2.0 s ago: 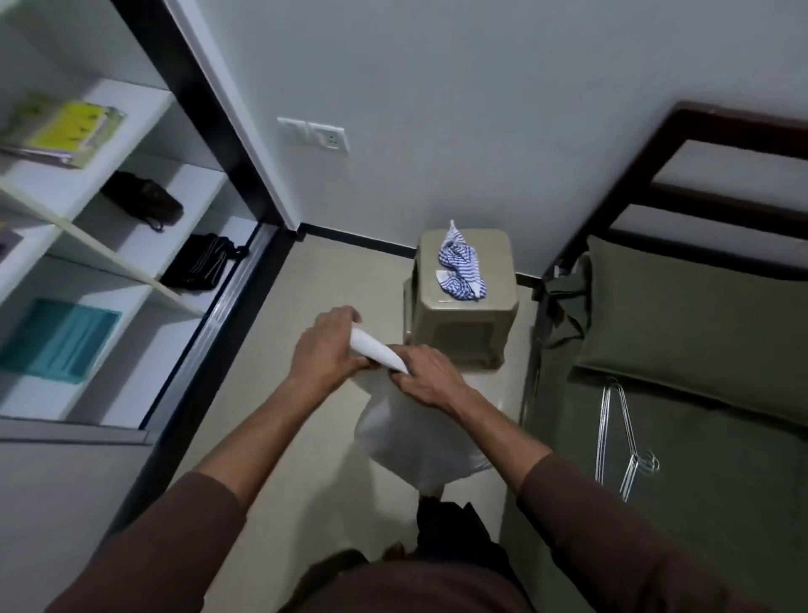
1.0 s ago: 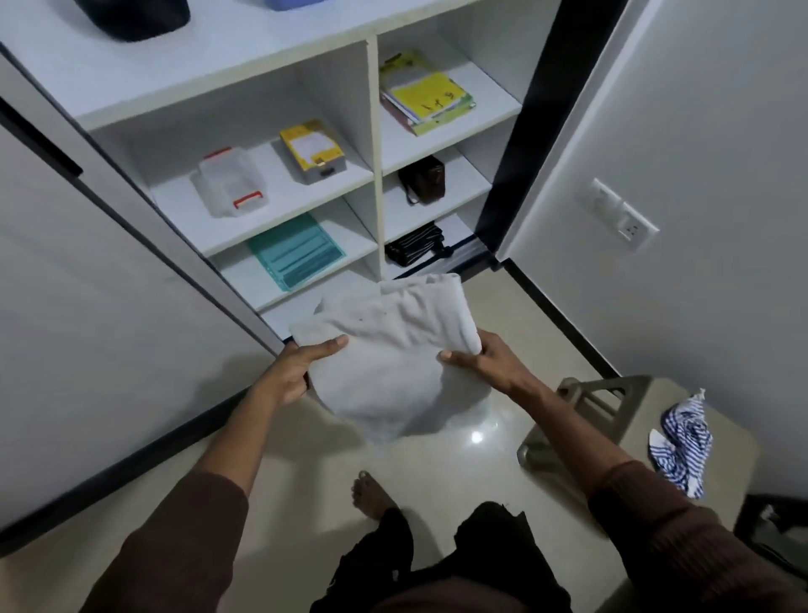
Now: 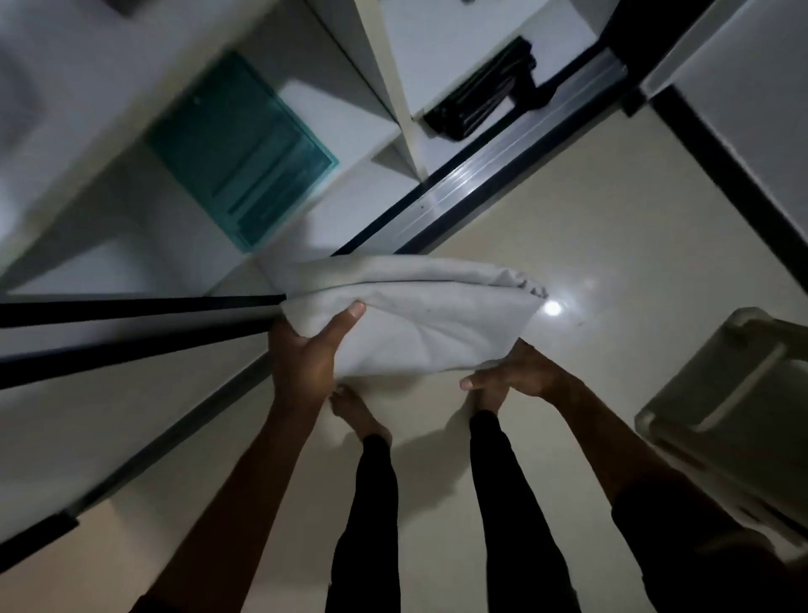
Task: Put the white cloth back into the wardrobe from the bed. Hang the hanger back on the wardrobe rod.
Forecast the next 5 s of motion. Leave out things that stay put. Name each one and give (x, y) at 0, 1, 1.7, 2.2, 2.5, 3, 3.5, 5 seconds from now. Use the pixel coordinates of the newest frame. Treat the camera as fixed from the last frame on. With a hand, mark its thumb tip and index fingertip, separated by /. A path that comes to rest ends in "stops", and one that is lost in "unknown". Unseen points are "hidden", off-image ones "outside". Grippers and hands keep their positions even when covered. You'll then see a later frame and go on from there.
white cloth: (417, 319) (364, 250) (360, 249) (324, 217) (323, 213) (329, 222) stops
left hand: (355, 303)/(336, 287) (328, 266)/(326, 266) (352, 291)/(341, 292) (325, 257)/(320, 254) unknown
right hand: (465, 389)/(460, 339) (402, 262)/(406, 260) (403, 276)/(402, 260) (360, 216)/(370, 213) (358, 209)/(367, 203) (411, 292)/(410, 287) (487, 374)/(482, 362) outside

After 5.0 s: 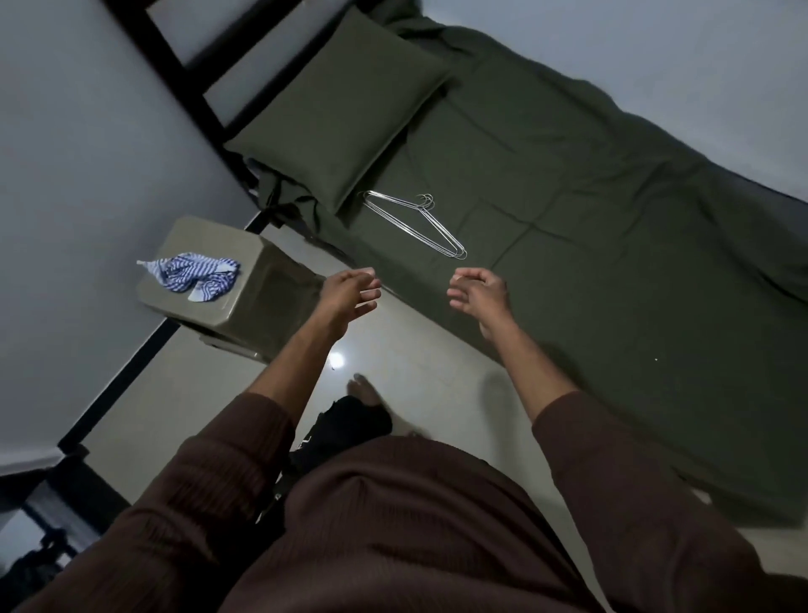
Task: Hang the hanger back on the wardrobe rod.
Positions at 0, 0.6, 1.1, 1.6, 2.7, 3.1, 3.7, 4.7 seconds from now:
wire hanger: (415, 225) (415, 225) (408, 219) (404, 228) (339, 153) (168, 255) outside outside
wire hanger: (415, 225) (415, 225) (408, 219) (404, 228) (339, 153) (168, 255) outside outside
wire hanger: (415, 225) (415, 225) (408, 219) (404, 228) (339, 153) (171, 252) outside outside
wire hanger: (415, 225) (415, 225) (408, 219) (404, 228) (342, 151) (172, 251) (5, 409) outside
left hand: (372, 274)/(375, 273) (390, 195)/(393, 197) (407, 197)/(406, 204) (392, 218)/(393, 223) (346, 149)/(356, 192) (211, 241)/(213, 233) outside outside
right hand: (456, 279)/(457, 274) (468, 214)/(472, 209) (450, 238)/(457, 235) (443, 244)/(449, 242) (378, 147)/(369, 148) (221, 218)/(208, 223) outside outside

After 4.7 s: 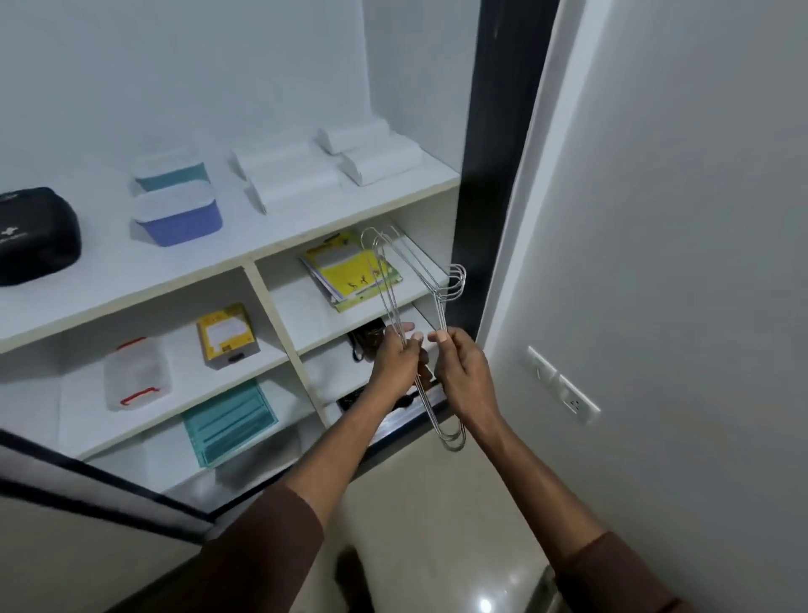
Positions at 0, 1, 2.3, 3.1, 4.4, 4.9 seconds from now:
wire hanger: (414, 329) outside outside outside outside outside
wire hanger: (414, 329) outside outside outside outside outside
wire hanger: (417, 329) outside outside outside outside outside
wire hanger: (419, 329) outside outside outside outside outside
left hand: (415, 331)/(413, 330) outside outside outside outside outside
right hand: (443, 331)/(428, 340) outside outside outside outside outside

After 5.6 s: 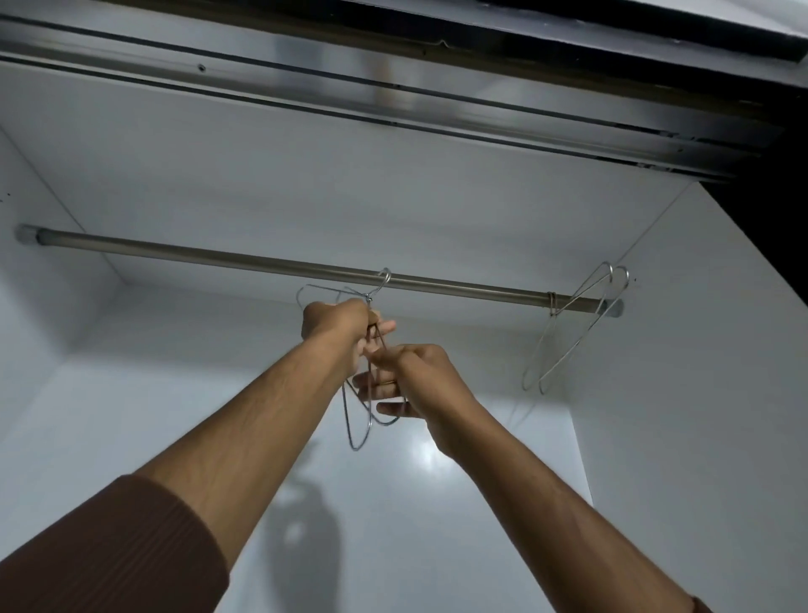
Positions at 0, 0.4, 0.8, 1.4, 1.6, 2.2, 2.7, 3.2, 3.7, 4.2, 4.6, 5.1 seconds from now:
wire hanger: (357, 360) (359, 335) (345, 313) (351, 303) (340, 302) (327, 303) (315, 303) (331, 316) (351, 330) (354, 338) (363, 323) (296, 310)
wire hanger: (364, 367) (374, 339) (363, 313) (364, 299) (359, 299) (351, 304) (372, 315) (389, 328) (396, 341) (443, 372) (426, 325) (389, 325)
left hand: (370, 324)/(374, 320) (367, 322)/(375, 320) (377, 345)/(384, 315) (372, 317)/(373, 332) (366, 322)/(363, 327) (353, 323)/(328, 356) (313, 303)/(331, 309) (313, 312)/(332, 330) (384, 368)/(387, 373) (418, 376)/(407, 397) (386, 334)/(369, 379) (304, 323)/(279, 365)
right hand: (377, 347)/(363, 366) (406, 333)/(397, 341) (404, 298)/(395, 305) (363, 263)/(367, 271) (361, 279)/(360, 291) (356, 293)/(356, 302) (395, 303)/(383, 301) (402, 305)/(399, 314) (380, 325)/(386, 343) (445, 354)/(441, 367) (470, 307)/(461, 302) (407, 300)/(403, 293)

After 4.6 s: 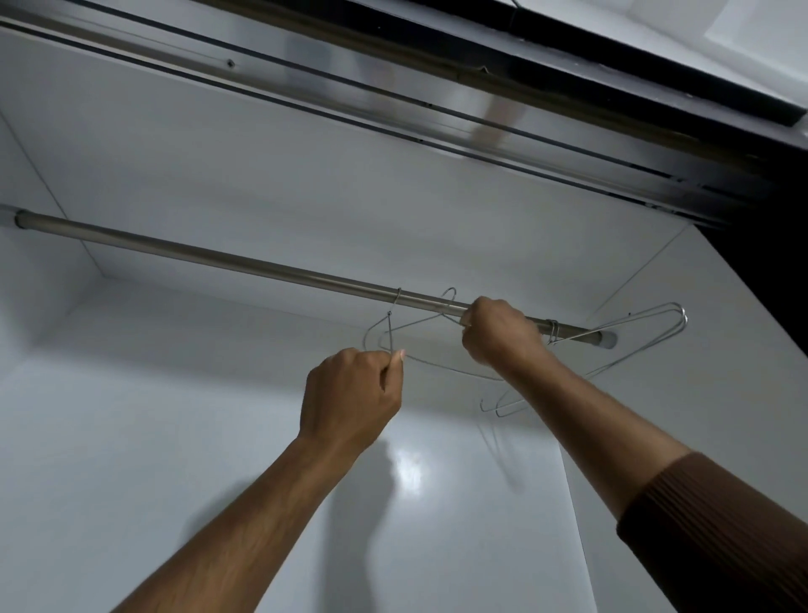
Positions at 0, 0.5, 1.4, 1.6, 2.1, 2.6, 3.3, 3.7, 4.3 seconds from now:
wire hanger: (389, 339) (321, 320) (373, 323) stops
wire hanger: (436, 344) (398, 341) (405, 325) (410, 320) stops
wire hanger: (587, 354) (587, 354) (587, 354) (587, 354) (587, 354) (609, 378) (572, 368) stops
wire hanger: (593, 356) (593, 356) (593, 356) (593, 356) (593, 356) (623, 381) (582, 369) (590, 366) (615, 361)
left hand: (398, 351)/(378, 397) (312, 334)/(284, 376) (339, 351)/(310, 313) (370, 370)/(338, 331) (556, 430)/(556, 404) (637, 404)/(636, 383) (544, 405)/(537, 377) (568, 401)/(566, 364) (622, 370)/(618, 353)
right hand: (479, 328)/(469, 323) (417, 317)/(411, 310) (412, 293)/(441, 276) (424, 300)/(465, 261) (581, 294)/(593, 282) (727, 334)/(716, 331) (631, 313)/(615, 301) (685, 324)/(672, 328) (662, 330)/(643, 339)

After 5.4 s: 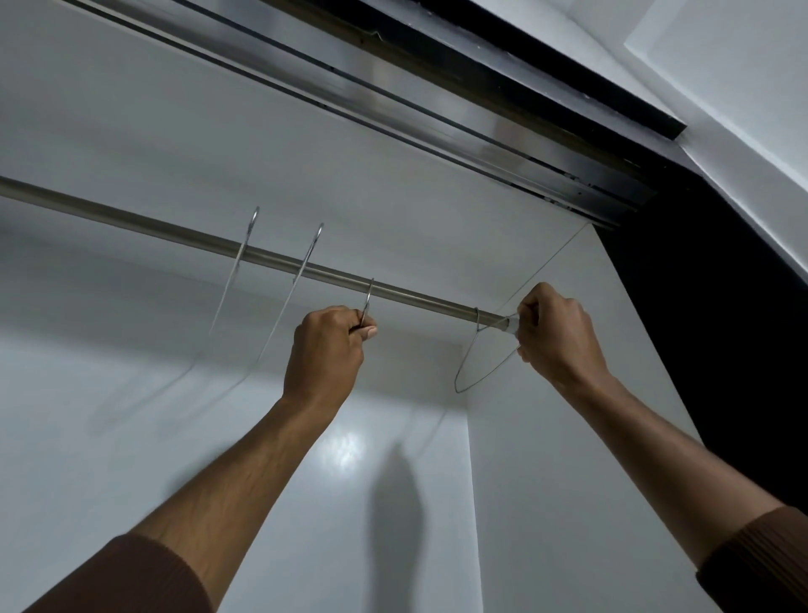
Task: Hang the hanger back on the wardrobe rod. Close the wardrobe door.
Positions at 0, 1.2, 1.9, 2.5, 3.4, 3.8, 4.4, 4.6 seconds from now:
wire hanger: (234, 278) (214, 264) (138, 236) (132, 250) hidden hidden hidden hidden
wire hanger: (293, 288) (293, 288) (265, 274) (228, 284) hidden hidden hidden hidden
wire hanger: (364, 322) (375, 307) (375, 307) (375, 307) hidden hidden hidden hidden
left hand: (368, 328)/(372, 327) (219, 238)/(220, 166) (105, 191)/(118, 132) (135, 223)/(110, 140) outside unknown
right hand: (533, 313)/(522, 319) (279, 319)/(338, 309) (284, 291)/(273, 283) (237, 298)/(238, 294) outside unknown

